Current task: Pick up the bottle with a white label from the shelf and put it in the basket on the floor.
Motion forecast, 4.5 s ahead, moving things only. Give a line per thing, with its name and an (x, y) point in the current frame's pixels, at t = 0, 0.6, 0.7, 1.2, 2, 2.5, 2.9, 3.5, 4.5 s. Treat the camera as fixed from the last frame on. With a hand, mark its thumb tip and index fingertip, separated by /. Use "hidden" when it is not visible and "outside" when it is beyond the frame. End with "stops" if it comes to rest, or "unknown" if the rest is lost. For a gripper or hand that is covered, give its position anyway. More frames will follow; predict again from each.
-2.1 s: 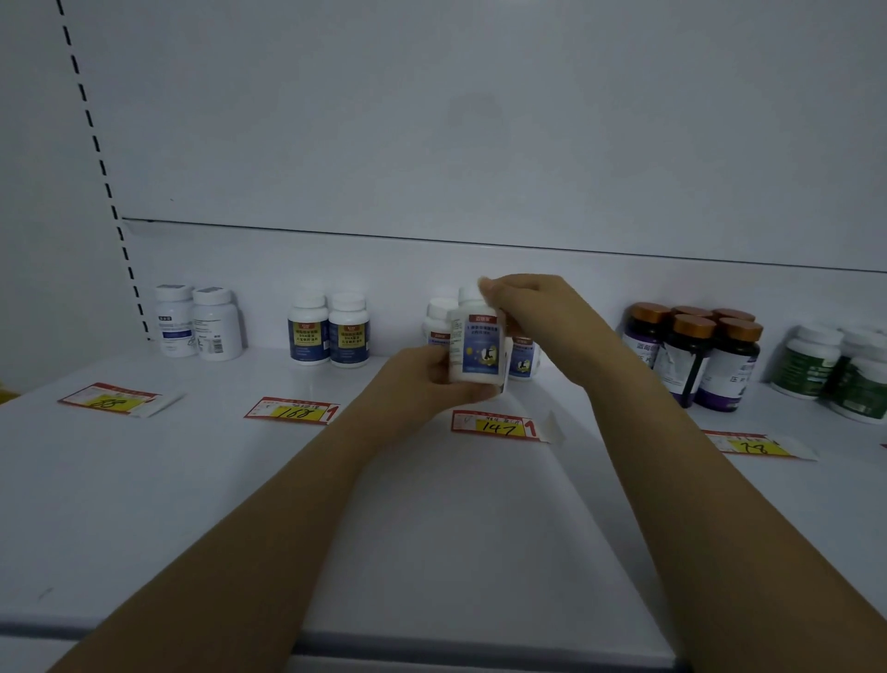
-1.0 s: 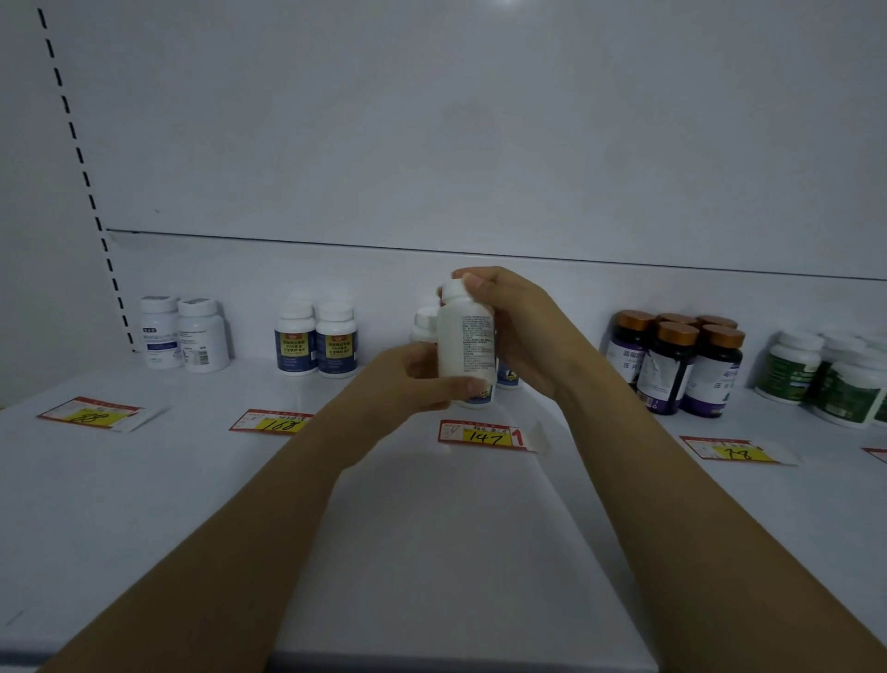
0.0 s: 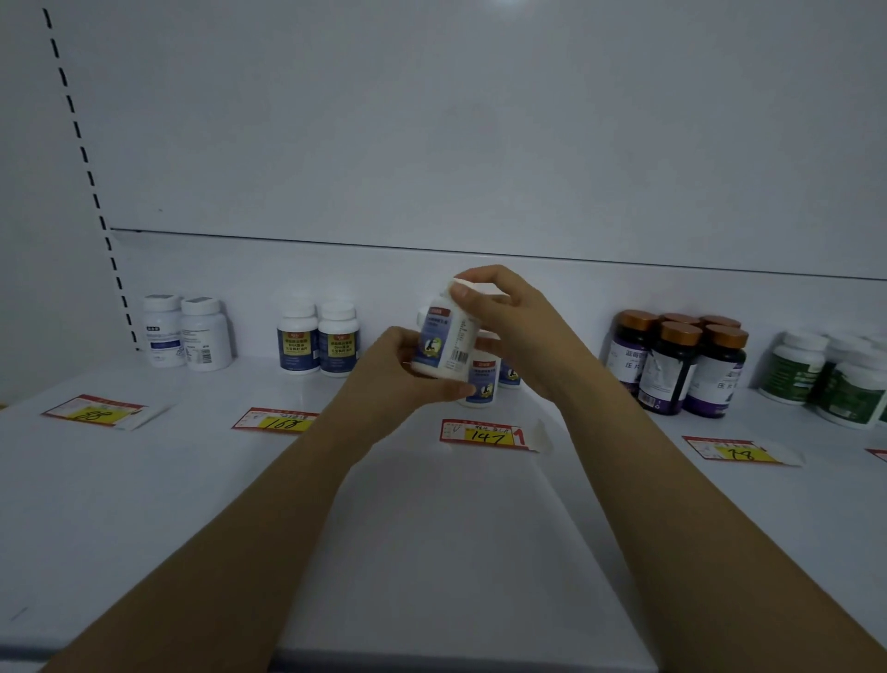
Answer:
white bottle with blue label: (448, 333) (451, 330) (443, 323) (419, 306) (459, 344) (464, 337) (525, 345) (513, 379) (513, 379)
left hand: (471, 384)/(441, 340) (466, 376)/(462, 345) (457, 376)/(448, 331) (432, 345)/(408, 281) (454, 335)/(466, 362) (478, 387)/(456, 341) (487, 452)/(426, 380) (487, 458)/(431, 387) (470, 381)/(442, 349)
right hand: (456, 285)/(451, 283) (458, 289)/(445, 312) (449, 300)/(439, 289) (422, 340)/(418, 271) (455, 293)/(453, 323) (464, 285)/(469, 275) (520, 305)/(530, 292) (471, 292)/(482, 273) (422, 268)/(448, 259)

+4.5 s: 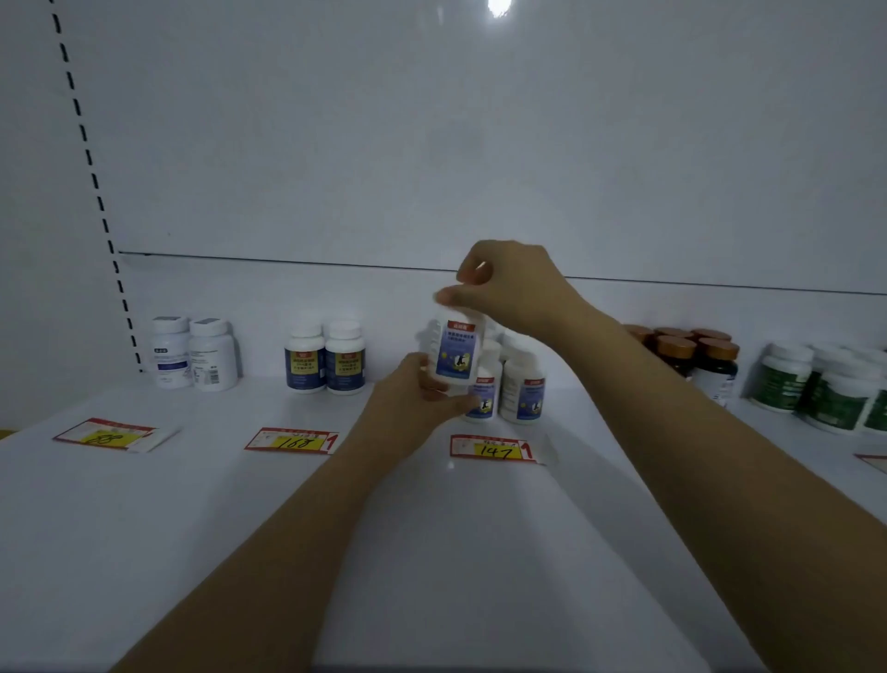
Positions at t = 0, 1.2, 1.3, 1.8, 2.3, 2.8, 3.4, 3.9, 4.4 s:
white bottle with blue label: (456, 341) (480, 352) (478, 353) (479, 358) (482, 362) (485, 352) (482, 345) (460, 329) (503, 366)
left hand: (481, 397)/(452, 366) (495, 406)/(485, 375) (490, 400)/(464, 365) (497, 405)/(454, 360) (497, 402)/(456, 351) (495, 398)/(462, 351) (476, 394)/(458, 347) (448, 347)/(416, 293) (474, 354)/(480, 377)
right hand: (434, 290)/(458, 280) (476, 301)/(464, 302) (468, 301)/(468, 301) (480, 304)/(472, 300) (484, 310)/(478, 304) (484, 312)/(473, 297) (472, 335)/(464, 290) (439, 358)/(434, 284) (479, 315)/(471, 350)

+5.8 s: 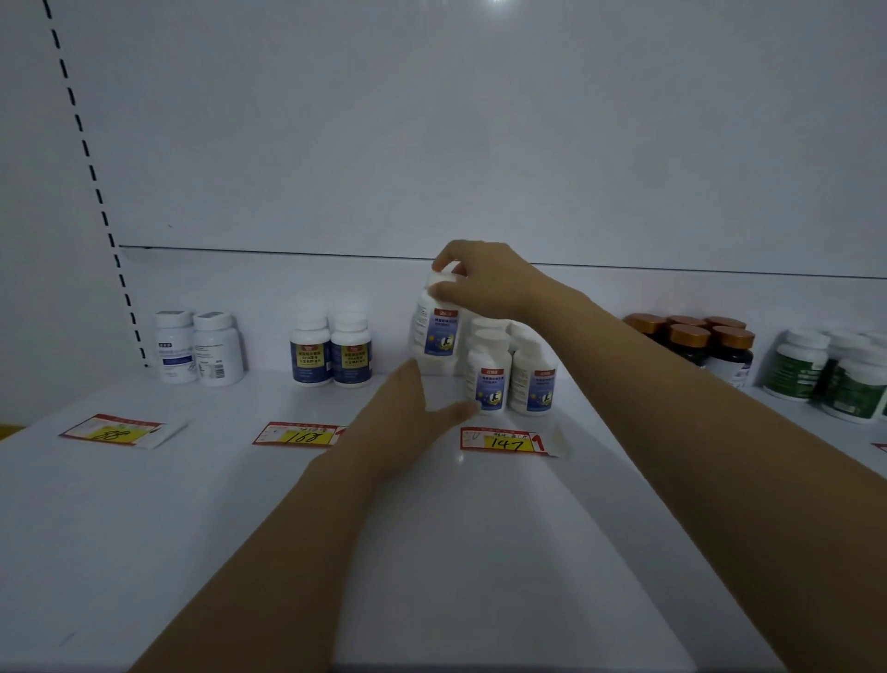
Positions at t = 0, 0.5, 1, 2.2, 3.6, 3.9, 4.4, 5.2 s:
white bottle with blue label: (438, 319) (436, 358) (456, 340) stops
white bottle with blue label: (486, 329) (484, 333) (483, 336) (488, 326) (490, 342) (491, 342) (495, 336) (495, 346)
left hand: (482, 399)/(437, 352) (494, 452)/(430, 390) (494, 453)/(430, 391) (507, 398)/(488, 354) (513, 392)/(493, 350) (522, 398)/(504, 358) (520, 386)/(495, 348) (521, 394)/(511, 362)
right hand: (432, 284)/(431, 264) (433, 331)/(437, 312) (461, 326)/(472, 313) (478, 270)/(492, 272) (492, 292)/(483, 298) (501, 302)/(491, 295) (511, 298)/(505, 286) (504, 300)/(489, 300)

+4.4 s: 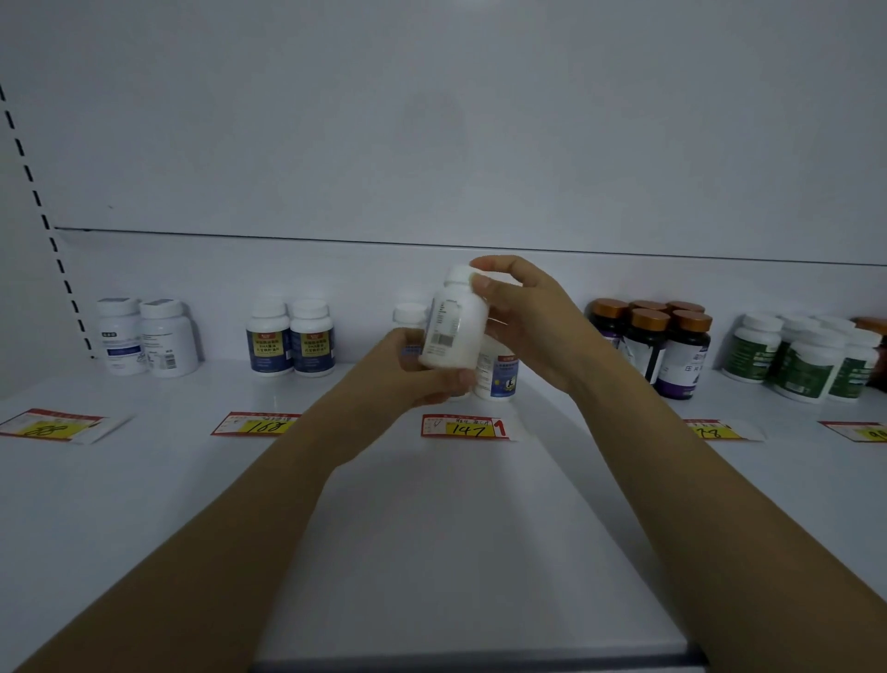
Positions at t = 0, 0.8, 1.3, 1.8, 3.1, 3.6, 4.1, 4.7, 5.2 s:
white bottle with blue label: (455, 321) (454, 331) (458, 340) (413, 314) (448, 335) (445, 346) (462, 264) (443, 321) (446, 318)
left hand: (477, 371)/(455, 333) (479, 379)/(469, 346) (475, 394)/(472, 366) (424, 355)/(408, 290) (469, 388)/(456, 350) (464, 397)/(445, 344) (422, 403)/(408, 371) (423, 407)/(407, 376) (422, 408)/(406, 378)
right hand: (470, 281)/(464, 270) (463, 284)/(449, 284) (455, 294)/(448, 317) (411, 342)/(415, 280) (453, 309)/(447, 279) (440, 303)/(440, 282) (463, 228)/(466, 209) (437, 309)/(449, 300) (470, 315)/(489, 303)

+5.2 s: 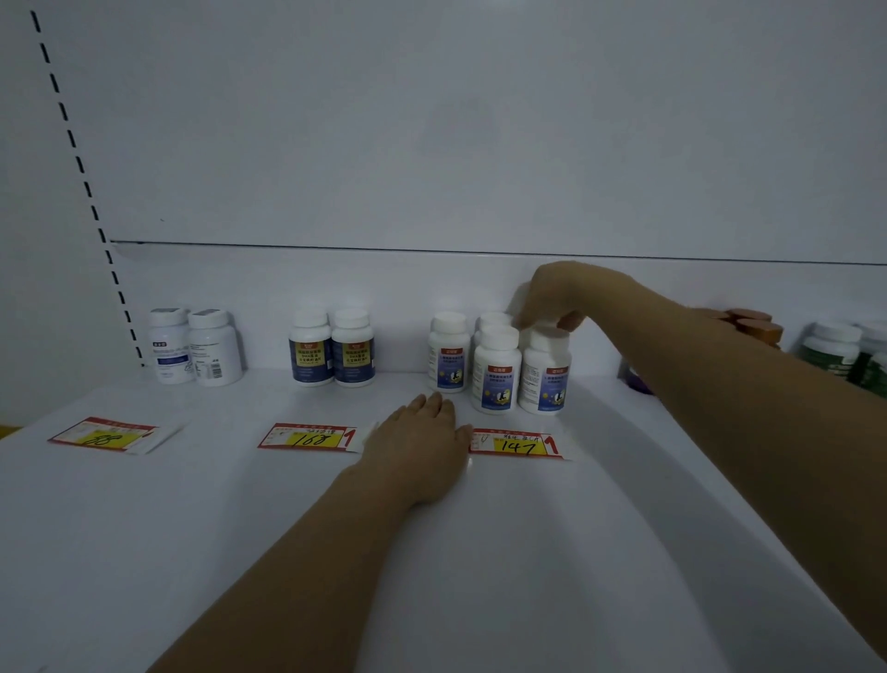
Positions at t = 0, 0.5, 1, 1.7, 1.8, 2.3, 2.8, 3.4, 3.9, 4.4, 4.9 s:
white bottle with blue label: (539, 329) (531, 255) (493, 348) (493, 359) (495, 362) (493, 350) (494, 350) (501, 342) (500, 338) (475, 348) (509, 353)
left hand: (467, 422)/(448, 389) (467, 416)/(449, 384) (528, 408)/(513, 368) (536, 422)/(516, 384) (540, 422)/(519, 384) (528, 391)/(498, 350) (531, 398)/(487, 348) (525, 387)/(488, 342) (521, 390)/(508, 350) (486, 395)/(472, 327) (513, 341)/(517, 354)
right hand: (514, 324)/(533, 312) (513, 208)/(534, 199) (477, 272)/(488, 295) (499, 287)/(488, 318) (492, 292)/(488, 316) (504, 299)/(488, 298) (503, 295)/(488, 293) (516, 297)/(500, 291) (508, 309)/(489, 306) (478, 385)/(479, 318) (511, 296)/(502, 336)

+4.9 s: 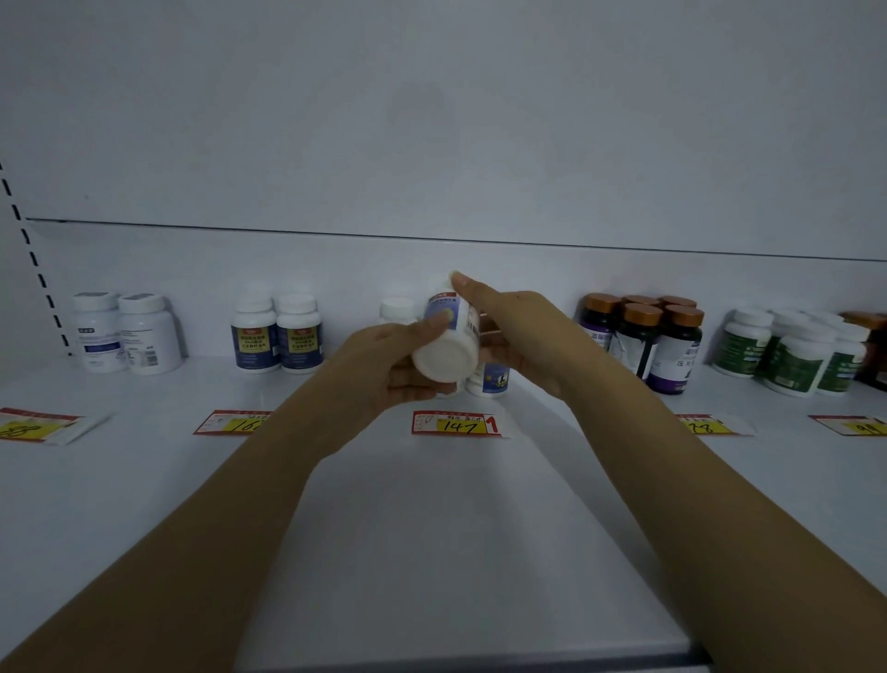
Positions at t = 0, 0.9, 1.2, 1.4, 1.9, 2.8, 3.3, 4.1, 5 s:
white bottle with blue label: (448, 334) (444, 334) (504, 254) (506, 287) (484, 316) (494, 332) stops
dark bottle with white label and orange cap: (632, 343) (632, 343) (632, 343) (632, 343) (632, 343) (632, 343) (769, 351) (785, 327) (847, 331)
left hand: (447, 322)/(456, 336) (441, 389)/(435, 342) (408, 395)/(409, 382) (402, 401)/(397, 387) (403, 404)/(394, 374) (532, 321)/(507, 314) (629, 394)/(594, 360) (656, 384)/(596, 341) (712, 388)/(675, 353)
right hand: (449, 279)/(443, 319) (438, 300)/(445, 291) (492, 223)/(509, 228) (491, 266)/(507, 263) (480, 299)/(483, 305) (689, 286)/(671, 279) (646, 312)/(645, 306) (657, 277)/(644, 268) (692, 276)/(678, 275)

